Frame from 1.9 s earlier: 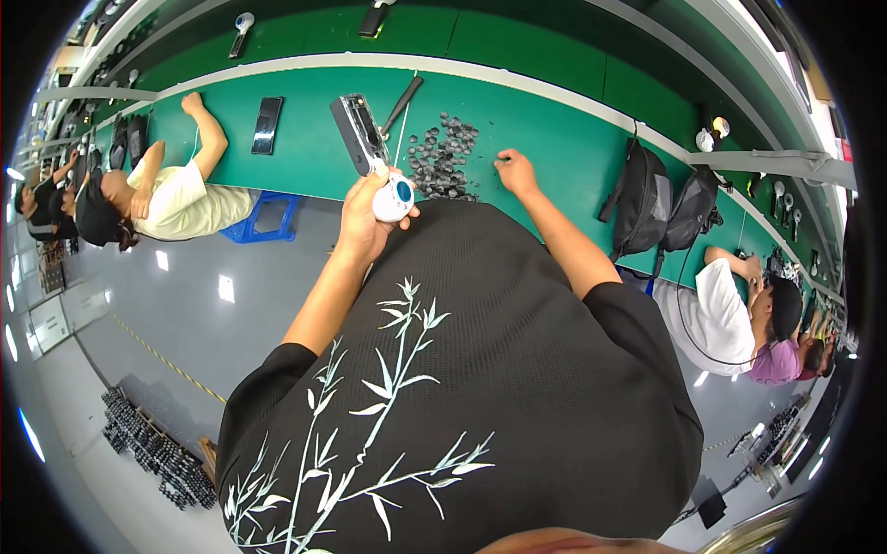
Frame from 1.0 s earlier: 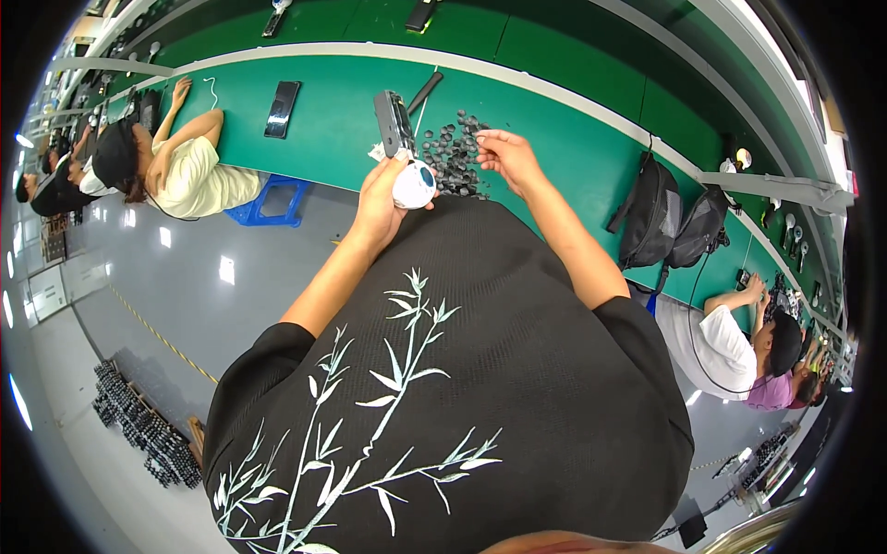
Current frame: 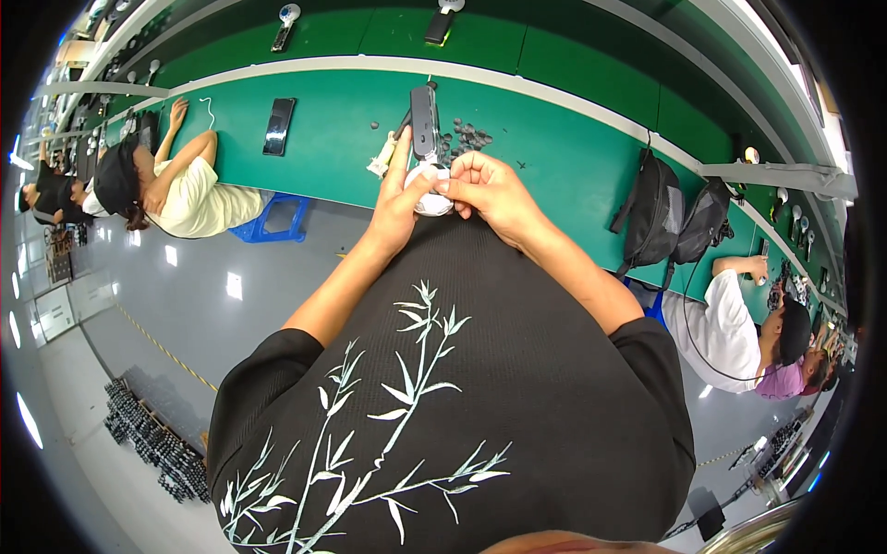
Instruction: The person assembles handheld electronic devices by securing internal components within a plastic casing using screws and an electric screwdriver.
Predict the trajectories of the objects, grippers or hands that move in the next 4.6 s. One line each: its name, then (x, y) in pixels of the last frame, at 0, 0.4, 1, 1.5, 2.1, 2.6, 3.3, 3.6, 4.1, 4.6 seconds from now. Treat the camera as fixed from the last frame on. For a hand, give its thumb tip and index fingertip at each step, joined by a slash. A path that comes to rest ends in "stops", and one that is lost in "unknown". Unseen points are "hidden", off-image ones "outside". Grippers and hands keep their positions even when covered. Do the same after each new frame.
handheld device with white soccer-ball head and black handle: (428, 150) (421, 160) (395, 182) (412, 199) (424, 199) (406, 210) (406, 206) (401, 185) (381, 177) (420, 193)
left hand: (429, 176)/(412, 139) (428, 197)/(410, 137) (395, 210)/(384, 169) (398, 186)/(416, 174) (417, 184)/(427, 173) (414, 219)/(413, 183) (426, 211)/(419, 183) (421, 203)/(407, 165) (334, 123)/(366, 114) (394, 125)/(429, 119)
right hand: (444, 187)/(451, 183) (451, 179)/(449, 171) (479, 170)/(478, 163) (472, 157)/(467, 149) (436, 199)/(430, 181) (480, 154)/(482, 147) (491, 145)/(491, 140) (476, 145)/(476, 136) (439, 140)/(433, 124) (446, 145)/(447, 146)

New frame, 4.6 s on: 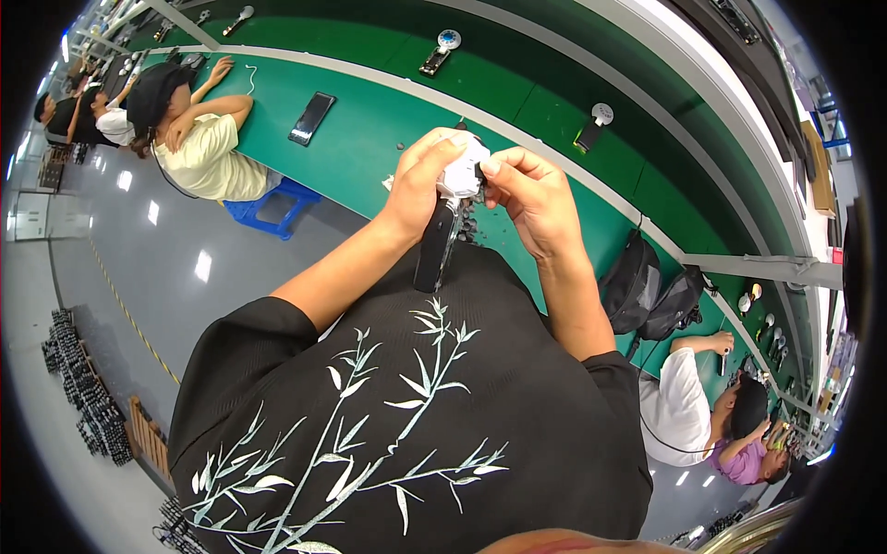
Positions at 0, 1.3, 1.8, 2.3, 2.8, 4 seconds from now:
handheld device with white soccer-ball head and black handle: (450, 205) (432, 206) (425, 198) (395, 209) (414, 238) (419, 239)
left hand: (450, 140)/(477, 146) (443, 171)/(455, 139) (433, 160)/(442, 138) (402, 162)/(428, 168) (434, 181)/(455, 196) (449, 188)/(458, 209)
right hand: (489, 169)/(488, 171) (474, 170)/(476, 181) (476, 224)/(480, 219) (474, 226)/(476, 219) (474, 204)/(474, 196) (459, 214)/(456, 206)

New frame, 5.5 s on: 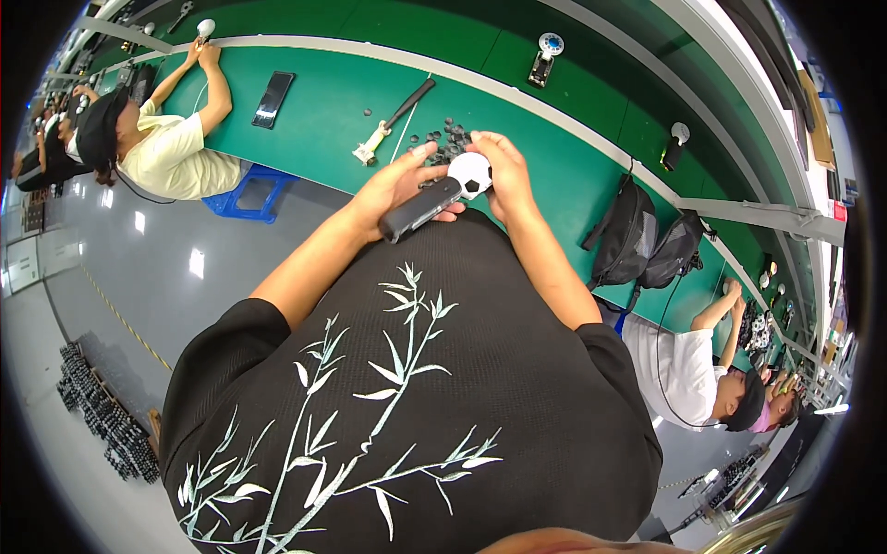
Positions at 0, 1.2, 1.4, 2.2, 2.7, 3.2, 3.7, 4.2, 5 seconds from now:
handheld device with white soccer-ball head and black handle: (439, 195) (650, 116) stops
small black plastic patch: hidden hidden hidden (517, 155) (538, 189) (540, 187) (542, 184) (545, 182) (524, 203)
left hand: (423, 156)/(451, 153) (405, 192)/(410, 192) (404, 193)/(407, 196) (410, 189)/(413, 190) (421, 191)/(423, 193) (397, 196)/(394, 194) (393, 219)/(385, 221) (383, 219)/(377, 217) (373, 235)/(372, 222)
right hand: (476, 144)/(472, 137) (504, 145)/(509, 140) (475, 148)/(479, 139) (515, 161)/(517, 153) (547, 190)/(550, 188) (552, 187)/(550, 185) (551, 182)/(547, 181) (551, 180)/(545, 180) (531, 205)/(525, 204)

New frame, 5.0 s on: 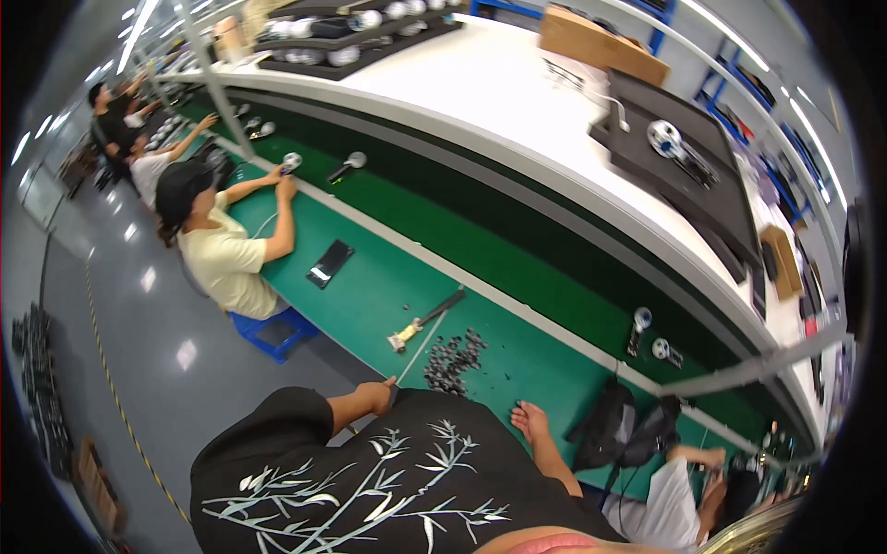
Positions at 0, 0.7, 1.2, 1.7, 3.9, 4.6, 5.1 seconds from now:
left hand: (381, 408)/(382, 398) (397, 394)/(392, 392) (398, 393)/(392, 387) (402, 390)/(403, 382) (404, 391)/(405, 387) (403, 392)/(402, 389) (402, 394)/(399, 393)

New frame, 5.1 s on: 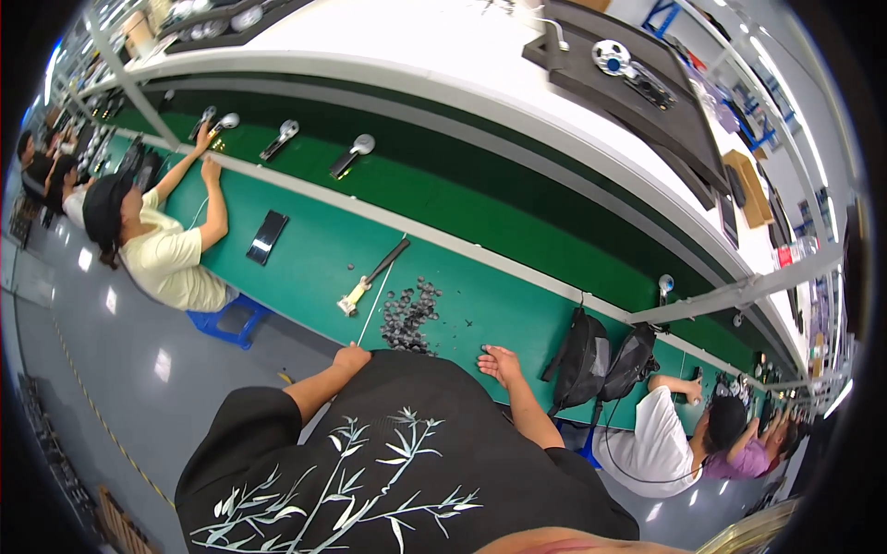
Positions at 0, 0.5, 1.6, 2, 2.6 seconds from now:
handheld device with white ball head and black handle: (353, 155) (353, 155) (353, 155) (352, 148) (389, 174)
small black plastic patch: (484, 348) (487, 349) (463, 331) (459, 323) (464, 331)
left hand: (366, 358)/(363, 357) (367, 360)/(362, 361) (364, 223)/(365, 214) (384, 149)/(378, 137) (418, 175)/(420, 162)
right hand: (489, 348)/(485, 350) (492, 348)/(488, 350) (469, 334)/(463, 350) (462, 332)/(459, 345) (464, 339)/(462, 351)

